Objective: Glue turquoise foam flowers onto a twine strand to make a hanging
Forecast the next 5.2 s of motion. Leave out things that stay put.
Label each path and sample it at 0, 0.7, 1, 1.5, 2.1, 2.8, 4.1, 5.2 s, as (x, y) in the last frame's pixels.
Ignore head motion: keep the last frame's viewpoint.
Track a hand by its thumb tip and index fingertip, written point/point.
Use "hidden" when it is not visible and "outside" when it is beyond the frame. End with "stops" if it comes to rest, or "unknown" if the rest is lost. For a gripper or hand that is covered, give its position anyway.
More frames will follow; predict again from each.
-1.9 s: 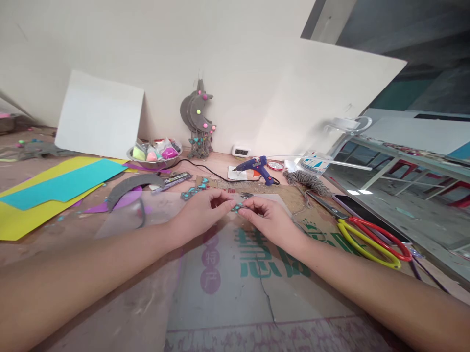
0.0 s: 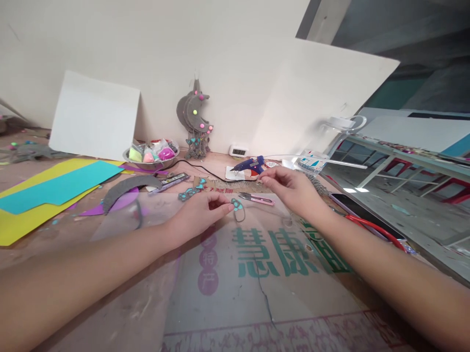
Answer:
pink thread snips: (258, 199) (266, 173) (245, 203) (244, 204) (244, 204) (266, 195) stops
right hand: (262, 182)/(258, 182) (271, 181)/(264, 180) (248, 210)/(242, 196) (246, 210)/(241, 200) (248, 206)/(242, 197) (240, 206)/(239, 206) (242, 207)/(245, 217) (235, 209)/(240, 204)

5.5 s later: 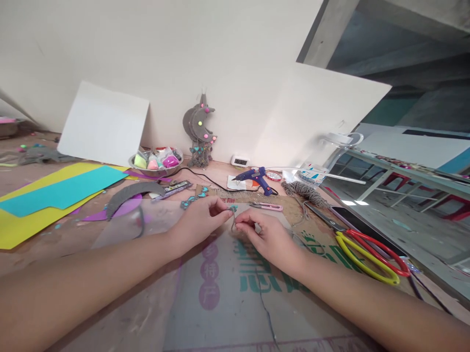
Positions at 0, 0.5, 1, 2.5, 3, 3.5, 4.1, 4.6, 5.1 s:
blue hot glue gun: (256, 176) (256, 176) (256, 176) hidden (272, 171) (279, 216) (274, 219) stops
right hand: (241, 221)/(238, 225) (240, 219)/(238, 228) (238, 224)/(241, 237) unknown

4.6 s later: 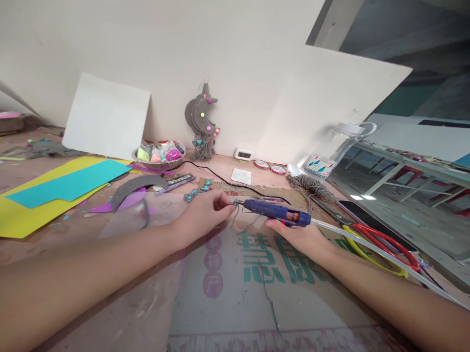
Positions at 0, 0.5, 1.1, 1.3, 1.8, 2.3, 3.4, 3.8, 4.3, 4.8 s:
turquoise foam flower with twine: (236, 203) (236, 204) (236, 204) (236, 204) (236, 203) (236, 202) (235, 203) (236, 203) (232, 195) (234, 197)
blue hot glue gun: (278, 212) (278, 213) (279, 212) (279, 212) (279, 211) (279, 210) (279, 210) (279, 211) (281, 209) (286, 152)
right hand: (266, 219)/(262, 213) (266, 219)/(262, 211) (266, 219)/(263, 211) (267, 218)/(264, 210) (268, 217)/(266, 212) (267, 217)/(264, 208) (267, 216)/(264, 209) (267, 216)/(264, 209) (270, 215)/(269, 216) (279, 160)/(276, 163)

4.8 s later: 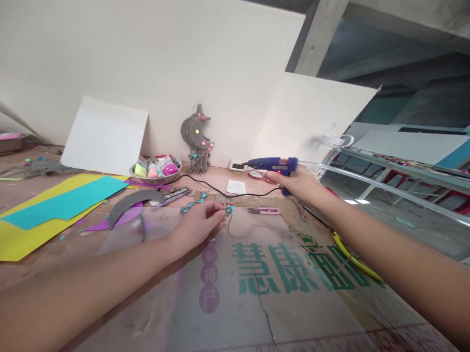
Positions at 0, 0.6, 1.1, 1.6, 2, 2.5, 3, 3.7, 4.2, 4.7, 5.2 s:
turquoise foam flower with twine: (228, 209) (229, 210) (231, 212) (231, 213) (231, 213) (231, 214) (231, 214) (231, 214) (231, 217) (233, 225) (236, 224)
blue hot glue gun: (274, 165) (252, 179) (249, 195) (253, 197) (251, 190) (249, 178) stops
left hand: (228, 212)/(224, 218) (228, 213)/(224, 219) (228, 214)/(225, 220) (229, 215)/(224, 221) (229, 215)/(224, 222) (230, 215)/(225, 221) (228, 215)/(225, 222) (228, 217)/(224, 222) (228, 218)/(225, 224) (229, 224)/(229, 231) (229, 224)/(230, 232)
right hand: (268, 173)/(267, 175) (256, 187)/(261, 188) (233, 221)/(245, 219) (270, 204)/(258, 193) (259, 193)/(255, 189) (257, 185)/(253, 183) (255, 190)/(253, 183) (263, 193)/(264, 192) (239, 223)/(239, 205) (242, 219)/(242, 221) (242, 218)/(242, 219)

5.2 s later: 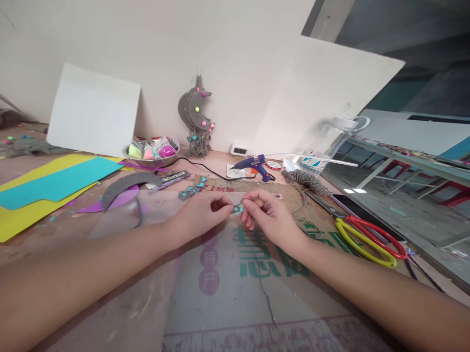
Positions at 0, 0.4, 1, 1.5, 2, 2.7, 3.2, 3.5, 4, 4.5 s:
left hand: (231, 208)/(231, 216) (239, 212)/(241, 213) (238, 213)/(242, 217) (235, 210)/(237, 218) (239, 212)/(245, 216) (234, 208)/(236, 218) (234, 204)/(235, 217) (235, 204)/(236, 218) (236, 207)/(241, 218) (238, 209)/(241, 221)
right hand: (245, 202)/(244, 204) (244, 202)/(244, 203) (242, 204)/(242, 206) (242, 204)/(242, 206) (242, 203)/(243, 206) (243, 203)/(242, 208) (243, 209)/(234, 196) (246, 202)/(235, 200) (244, 204)/(237, 204) (241, 207)/(237, 205)

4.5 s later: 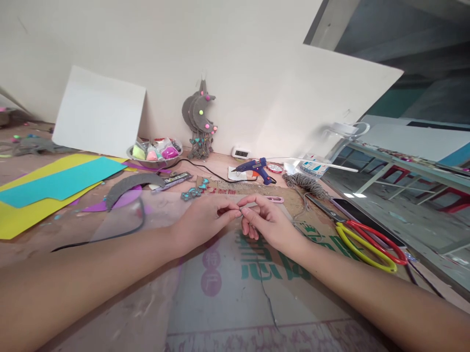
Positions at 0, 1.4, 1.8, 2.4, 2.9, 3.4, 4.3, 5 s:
left hand: (240, 211)/(243, 223) (237, 209)/(237, 220) (237, 209)/(234, 219) (238, 205)/(236, 210) (237, 205)/(236, 215) (236, 205)/(236, 209) (235, 215)/(237, 221) (236, 212)/(237, 219)

